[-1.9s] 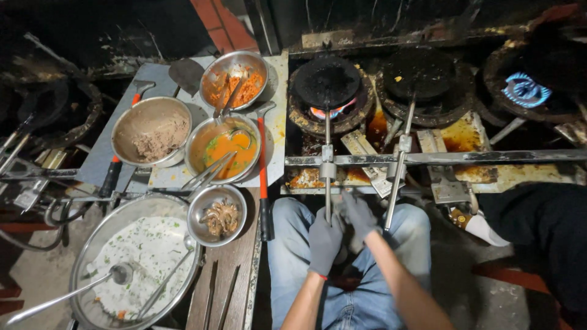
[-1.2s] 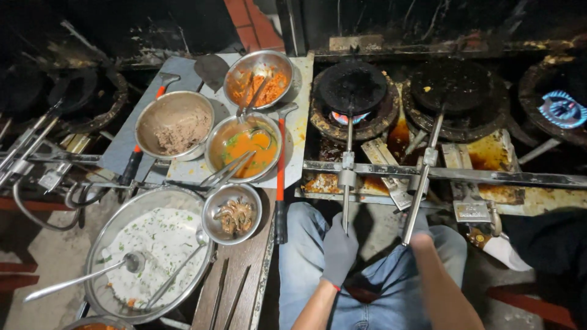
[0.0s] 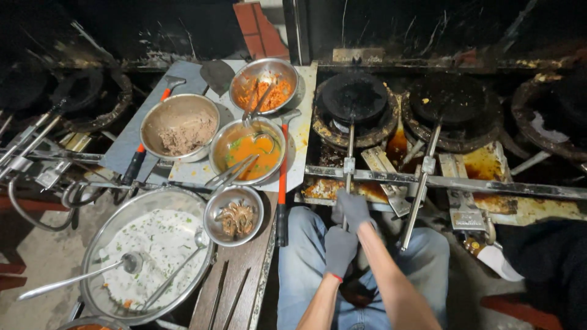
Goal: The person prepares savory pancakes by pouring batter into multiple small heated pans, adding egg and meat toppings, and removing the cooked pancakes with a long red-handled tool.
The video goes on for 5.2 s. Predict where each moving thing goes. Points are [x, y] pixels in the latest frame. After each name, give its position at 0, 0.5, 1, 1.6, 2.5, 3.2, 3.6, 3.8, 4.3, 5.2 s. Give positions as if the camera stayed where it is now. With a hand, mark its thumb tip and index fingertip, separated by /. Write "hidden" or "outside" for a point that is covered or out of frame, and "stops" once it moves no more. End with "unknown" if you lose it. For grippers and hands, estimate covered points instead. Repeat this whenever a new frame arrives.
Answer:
long red-handled spatula: [283, 180] [283, 180] [283, 180] [285, 175] [303, 185] [323, 165] [309, 130] [320, 140] [333, 116] [341, 131]
black pan lid with long metal handle: [354, 97] [354, 97] [354, 97] [354, 97] [347, 90] [364, 46] [358, 44] [355, 46] [356, 44] [361, 41]
left hand: [353, 223]/[350, 232] [352, 250]/[337, 234] [330, 232]/[315, 211] [286, 220]/[281, 212] [291, 243]/[284, 231] [312, 204]/[310, 188] [295, 161]/[299, 148] [306, 166]/[308, 155] [328, 133]/[327, 132] [333, 144]/[333, 143]
right hand: [338, 189]/[337, 202] [339, 186]/[341, 197] [359, 210]/[358, 211] [403, 213]/[402, 214] [335, 236]/[341, 236] [382, 11]/[387, 44] [379, 5]/[383, 29] [381, 1]/[383, 24] outside/[383, 15] outside/[384, 13]

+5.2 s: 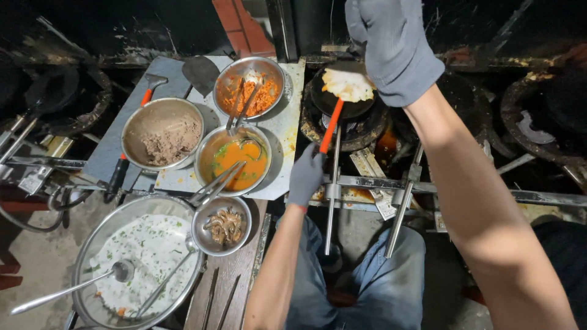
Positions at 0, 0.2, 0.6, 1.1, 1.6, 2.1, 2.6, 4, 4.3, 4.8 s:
long red-handled spatula: [328, 136] [328, 143] [280, 200] outside outside outside outside outside outside outside
black pan lid with long metal handle: [347, 44] [344, 46] [335, 72] hidden hidden hidden hidden hidden hidden hidden
cooked savory pancake: [349, 83] [344, 90] [296, 135] outside hidden outside hidden hidden outside outside
left hand: [320, 155]/[320, 152] [314, 170]/[323, 175] [263, 240]/[276, 247] outside outside outside outside outside outside outside
right hand: [360, 10]/[364, 38] [355, 29]/[368, 56] [357, 105]/[366, 116] [319, 247]/[321, 243] outside outside outside outside outside outside

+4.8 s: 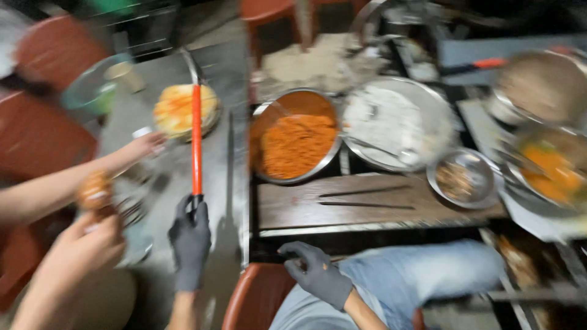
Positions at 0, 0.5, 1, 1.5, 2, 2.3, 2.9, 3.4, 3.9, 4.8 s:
long red-handled spatula: [196, 142] [494, 259] [583, 249] outside outside outside outside outside outside [528, 233]
left hand: [202, 204]/[191, 196] [421, 256]/[420, 251] [499, 246]/[495, 237] [518, 232]/[566, 227] outside outside outside outside outside [474, 243]/[480, 238]
right hand: [290, 262]/[284, 251] [472, 295]/[460, 291] [489, 290]/[498, 300] outside unknown

